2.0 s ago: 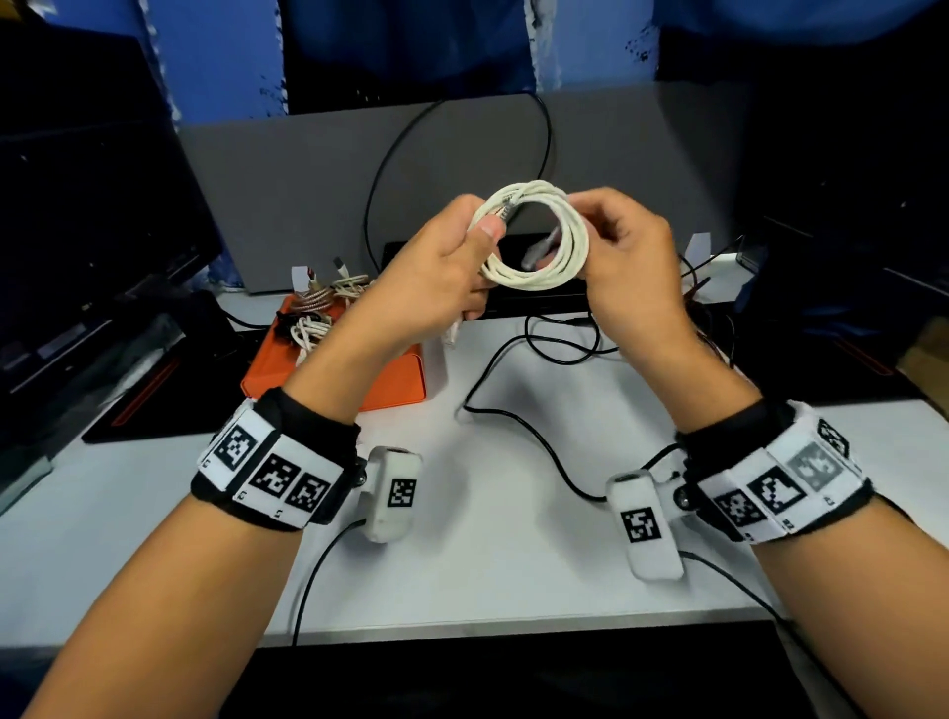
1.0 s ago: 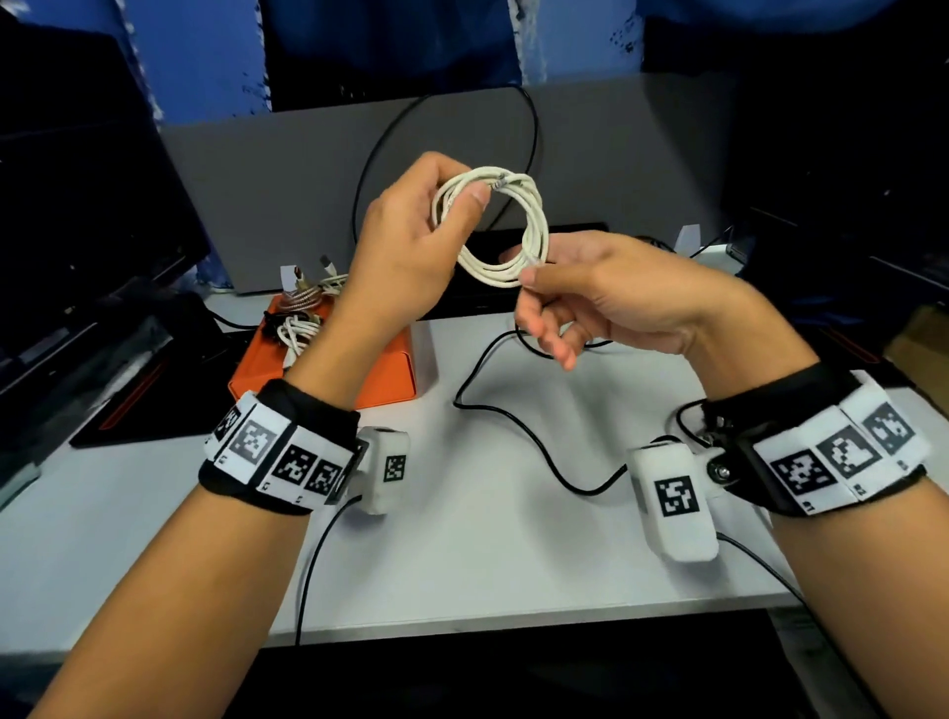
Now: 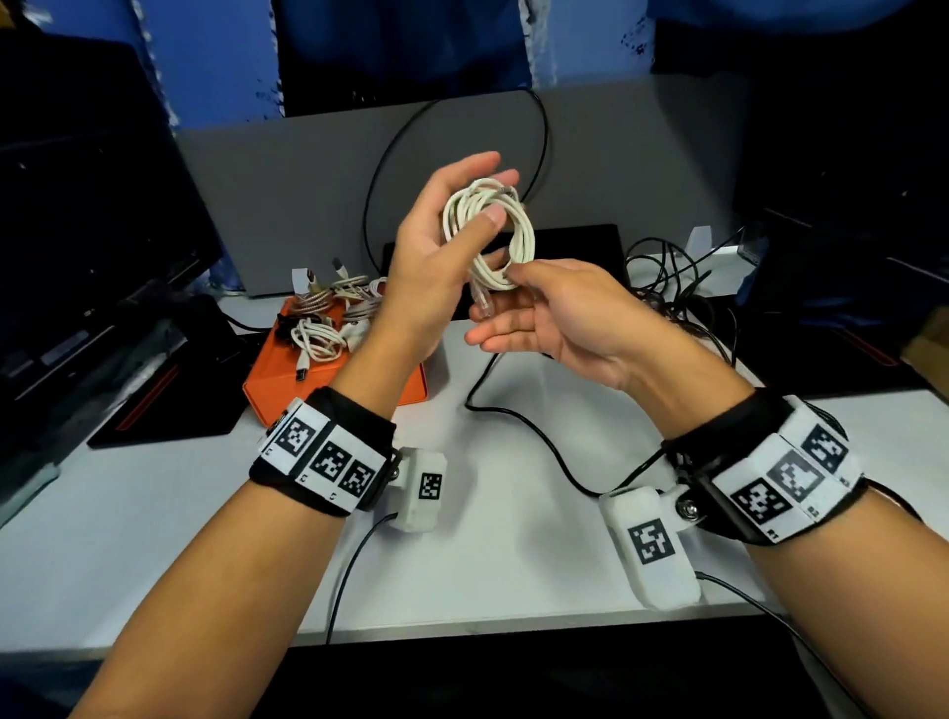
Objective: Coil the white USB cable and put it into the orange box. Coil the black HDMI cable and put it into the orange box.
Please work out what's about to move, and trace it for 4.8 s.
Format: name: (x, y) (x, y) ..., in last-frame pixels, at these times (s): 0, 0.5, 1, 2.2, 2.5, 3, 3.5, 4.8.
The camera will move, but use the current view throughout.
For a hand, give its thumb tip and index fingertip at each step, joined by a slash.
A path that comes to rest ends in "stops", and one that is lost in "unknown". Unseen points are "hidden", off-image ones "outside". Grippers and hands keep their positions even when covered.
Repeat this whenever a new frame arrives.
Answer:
white USB cable: (488, 233) (500, 253) (493, 271) (463, 326) stops
long black cable: (534, 427) (534, 427) (534, 427) (566, 451) (569, 427) (584, 299) (636, 180) (602, 351)
left hand: (491, 214)/(494, 177) (493, 224)/(497, 207) (483, 251)/(488, 239) (472, 300)/(466, 297) (483, 338)/(472, 336) (547, 190)/(524, 225) (348, 18)/(388, 60) (569, 123)/(521, 191)
right hand: (507, 273)/(476, 286) (509, 266)/(485, 287) (515, 277)/(484, 300) (482, 437)/(487, 441) (512, 404)/(552, 417) (599, 269)/(607, 265) (678, 264)/(689, 281) (572, 182)/(557, 206)

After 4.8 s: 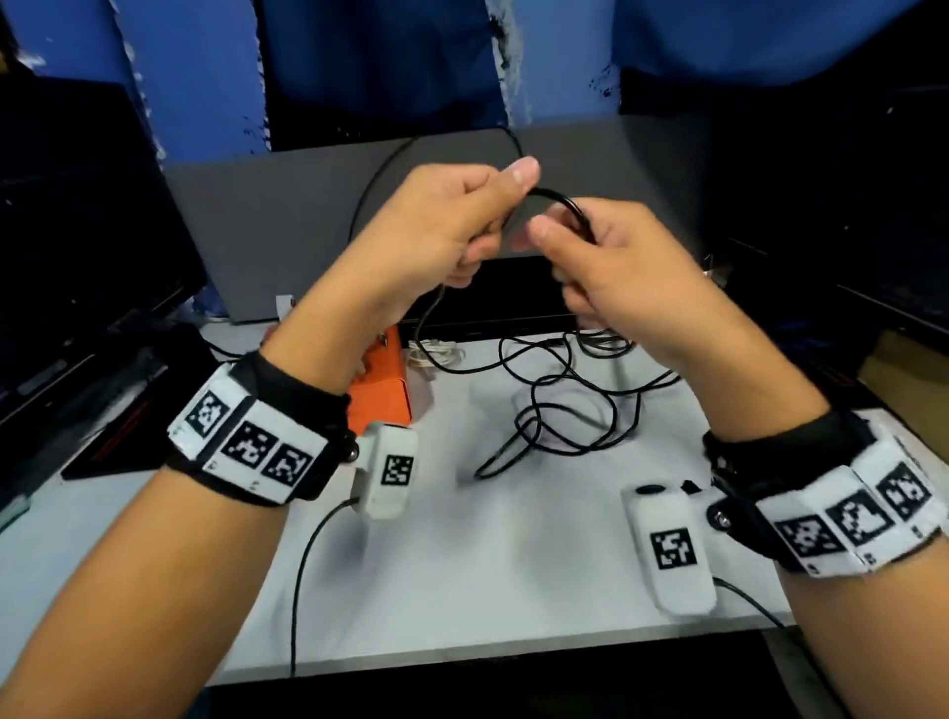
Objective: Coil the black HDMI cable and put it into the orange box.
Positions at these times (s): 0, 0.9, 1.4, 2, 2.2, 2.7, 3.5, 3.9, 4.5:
long black cable: (564, 378) (637, 293) (623, 335) (570, 206) (578, 213) (452, 252) (443, 307) (472, 298) (455, 326)
left hand: (529, 170)/(486, 231) (394, 263)/(395, 320) (406, 296)/(414, 317) (425, 314)/(435, 346) (429, 305)/(447, 320) (380, 250)/(432, 277) (431, 286)/(465, 331) (435, 277)/(460, 316) (454, 304)/(467, 327)
right hand: (535, 221)/(522, 243) (600, 139)/(566, 196) (589, 273)/(613, 136) (638, 178)/(636, 183) (663, 193)/(659, 189) (497, 286)/(465, 241) (455, 278)/(477, 330) (497, 224)/(519, 286) (455, 385)/(481, 400)

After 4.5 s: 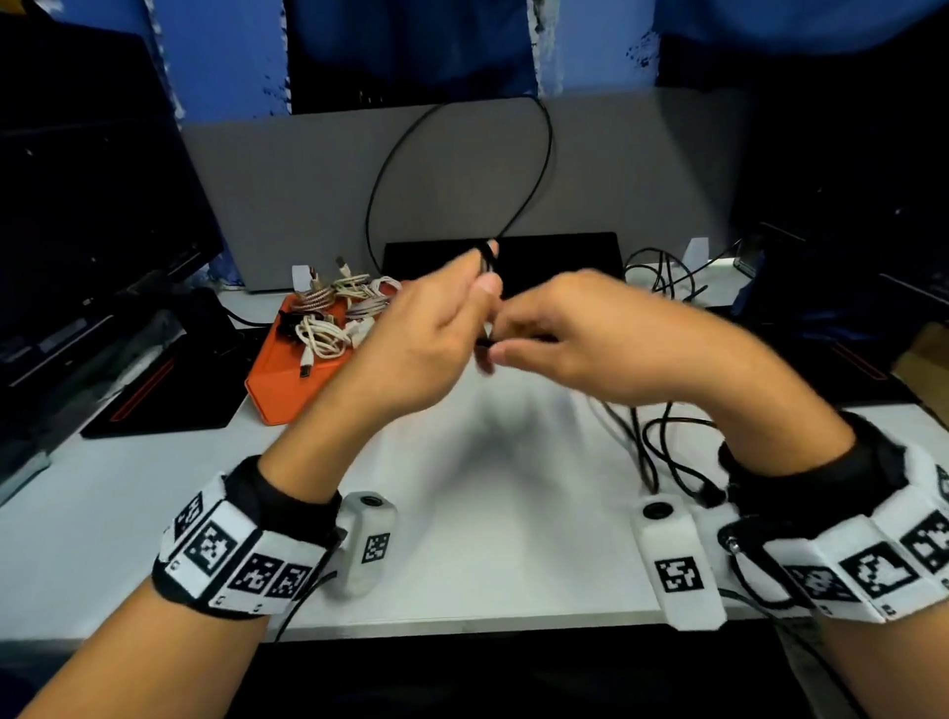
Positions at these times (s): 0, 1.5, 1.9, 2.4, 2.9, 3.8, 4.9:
long black cable: (488, 297) (492, 320) (468, 268) (402, 260) (476, 319) (500, 278) (426, 224)
left hand: (489, 273)/(498, 298) (497, 294)/(478, 359) (440, 222)/(469, 241) (353, 196)/(398, 191) (491, 295)/(505, 365) (464, 204)/(474, 265) (369, 179)/(408, 185)
right hand: (486, 357)/(512, 374) (486, 322)/(506, 293) (525, 257)/(503, 268) (506, 325)/(461, 313) (519, 268)/(518, 278) (535, 189)/(529, 277) (559, 234)/(600, 280)

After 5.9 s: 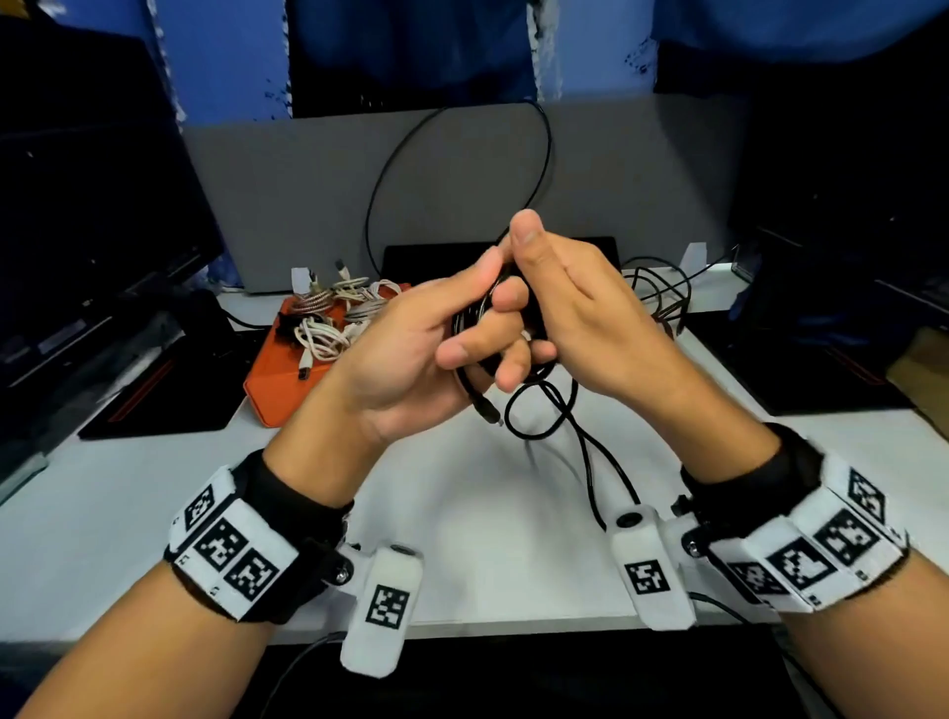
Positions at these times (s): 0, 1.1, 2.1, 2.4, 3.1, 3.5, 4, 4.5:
long black cable: (501, 319) (499, 320) (486, 303) (489, 309) (513, 343) (508, 292) (507, 296) (393, 239)
left hand: (500, 256)/(515, 302) (487, 286)/(499, 334) (465, 241)/(461, 286) (471, 258)/(492, 290) (492, 289)/(526, 336) (480, 243)/(508, 276) (480, 231)/(506, 265) (360, 185)/(389, 196)
right hand: (515, 217)/(487, 290) (529, 268)/(564, 263) (503, 229)/(473, 241) (500, 232)/(489, 301) (512, 241)/(536, 334) (530, 194)/(540, 277) (533, 195)/(523, 281) (467, 375)/(423, 332)

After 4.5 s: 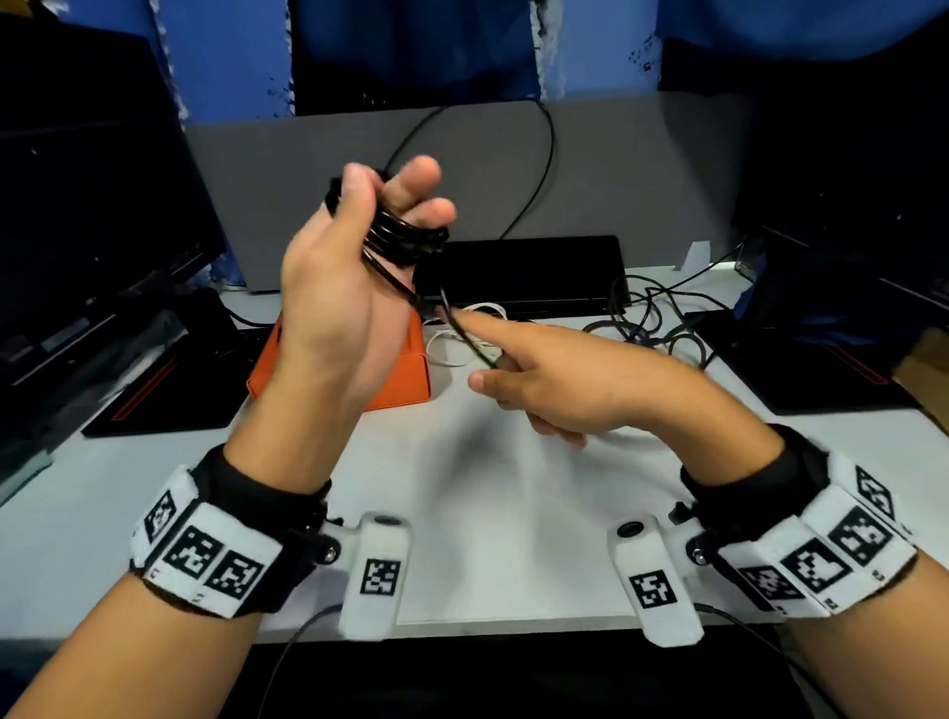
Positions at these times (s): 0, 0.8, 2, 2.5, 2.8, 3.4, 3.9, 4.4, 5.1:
long black cable: (397, 237) (502, 304) (502, 306) (502, 267) (386, 231) (510, 310) (511, 296) (368, 203) (496, 303)
left hand: (364, 183)/(393, 194) (485, 224)/(508, 291) (495, 240)/(502, 342) (463, 216)/(490, 249) (365, 163)/(409, 173) (508, 270)/(525, 331) (480, 221)/(501, 292) (411, 187)/(430, 189) (490, 258)/(500, 301)
right hand: (471, 374)/(427, 331) (520, 210)/(515, 288) (514, 216)/(501, 238) (532, 190)/(515, 262) (467, 361)/(489, 396) (526, 232)/(499, 225) (533, 193)/(506, 257) (473, 324)/(440, 278) (515, 218)/(506, 281)

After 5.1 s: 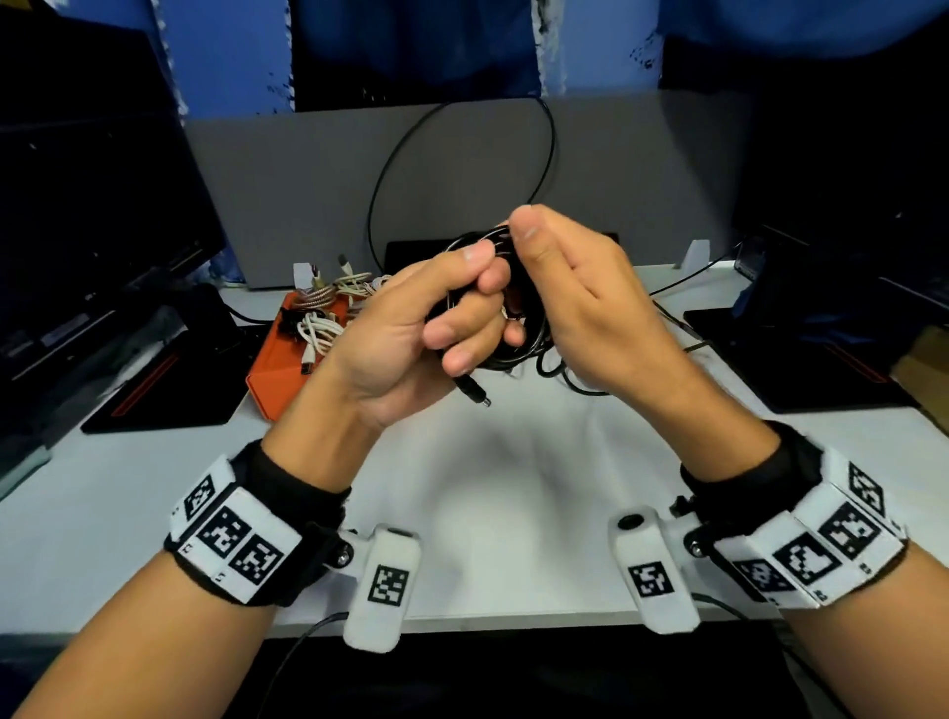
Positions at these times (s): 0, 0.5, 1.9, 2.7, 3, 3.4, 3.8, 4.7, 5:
long black cable: (497, 299) (486, 257) (418, 204) (487, 313) (480, 280) (491, 319) (500, 288) (494, 309) (488, 335)
left hand: (491, 254)/(501, 297) (436, 185)/(514, 191) (383, 154)/(443, 148) (507, 292)/(527, 330) (473, 232)/(493, 263) (499, 291)/(494, 325) (494, 239)/(507, 274) (526, 313)/(483, 339) (521, 360)/(476, 367)
right hand: (516, 214)/(506, 277) (530, 197)/(475, 242) (526, 237)/(505, 236) (506, 222)/(516, 251) (498, 220)/(483, 267) (493, 261)/(474, 266) (549, 194)/(508, 229) (488, 404)/(509, 418) (516, 342)/(505, 374)

